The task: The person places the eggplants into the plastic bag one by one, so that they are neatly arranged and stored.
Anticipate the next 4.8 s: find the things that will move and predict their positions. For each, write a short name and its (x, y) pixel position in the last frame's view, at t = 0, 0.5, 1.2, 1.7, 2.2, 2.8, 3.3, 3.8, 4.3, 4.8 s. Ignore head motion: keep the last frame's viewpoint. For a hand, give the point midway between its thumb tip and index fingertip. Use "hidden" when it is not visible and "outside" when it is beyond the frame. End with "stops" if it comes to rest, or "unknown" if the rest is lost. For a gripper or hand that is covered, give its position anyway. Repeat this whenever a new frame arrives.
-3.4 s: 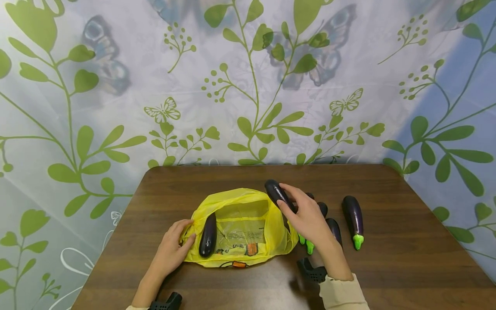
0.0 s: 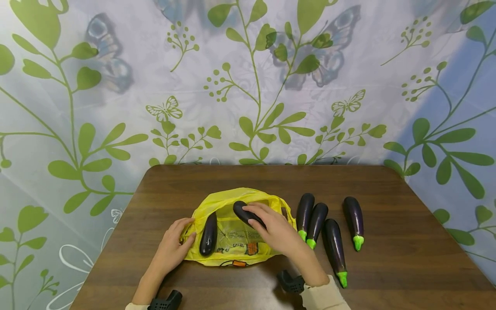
dark purple eggplant with green stem: (250, 217) (245, 223) (239, 227) (233, 228) (228, 230) (224, 230) stops
right hand: (249, 216) (244, 222) (240, 229) (235, 230) (232, 230) (229, 231) (228, 232) (230, 230) (231, 227) (237, 223)

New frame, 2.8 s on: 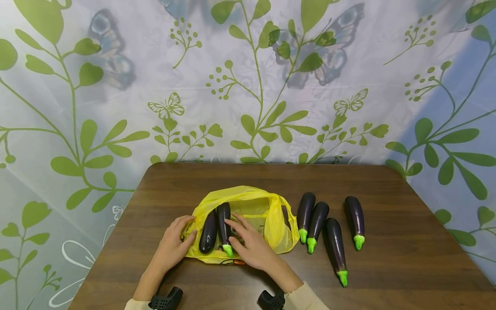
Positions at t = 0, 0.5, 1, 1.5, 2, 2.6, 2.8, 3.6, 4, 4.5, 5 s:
right hand: (230, 229) (229, 230) (231, 227) (232, 224) (238, 221) (250, 213) (255, 211) (270, 206) (275, 204) (283, 201) (293, 199)

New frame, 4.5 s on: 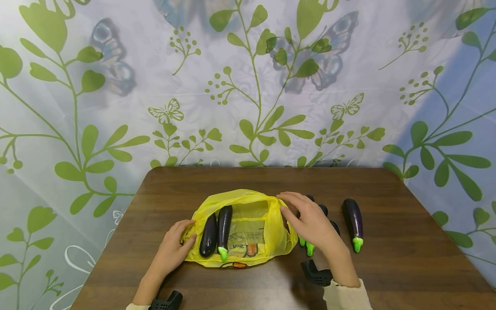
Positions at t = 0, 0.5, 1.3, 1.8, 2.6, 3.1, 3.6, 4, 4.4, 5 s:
right hand: (282, 203) (291, 201) (302, 200) (308, 197) (309, 202) (305, 206) (304, 207) (302, 207) (303, 207) (305, 204)

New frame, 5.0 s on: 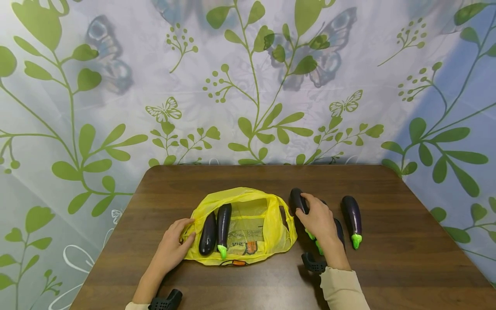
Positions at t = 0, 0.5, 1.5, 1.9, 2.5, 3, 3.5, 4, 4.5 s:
dark purple eggplant with green stem: (300, 210) (301, 209) (292, 207) (288, 212) (283, 216) (277, 219) (271, 221) (268, 221) (264, 221)
right hand: (304, 202) (304, 200) (296, 201) (290, 206) (285, 211) (278, 214) (272, 216) (267, 216) (267, 216)

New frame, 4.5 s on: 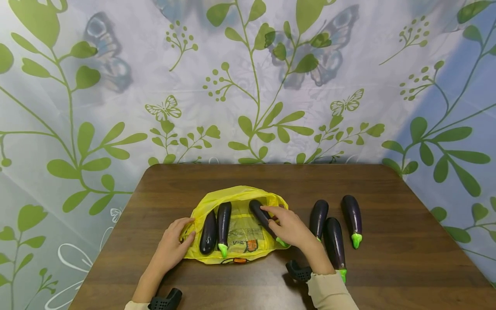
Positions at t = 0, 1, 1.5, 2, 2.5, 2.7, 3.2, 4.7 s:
dark purple eggplant with green stem: (264, 220) (257, 219) (252, 220) (250, 221) (247, 222) stops
right hand: (267, 215) (260, 217) (257, 217) (256, 219) (255, 219) (254, 220) (255, 220) (260, 218)

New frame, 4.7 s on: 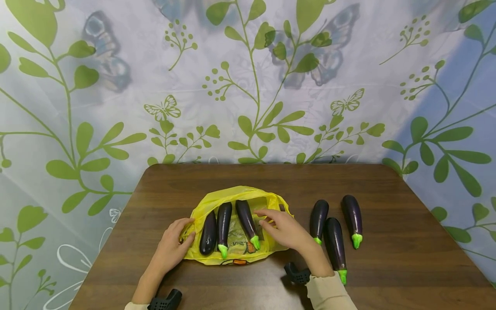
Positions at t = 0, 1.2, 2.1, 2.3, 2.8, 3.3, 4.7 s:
right hand: (260, 218) (261, 221) (269, 214) (272, 213) (275, 211) (279, 209) (286, 207)

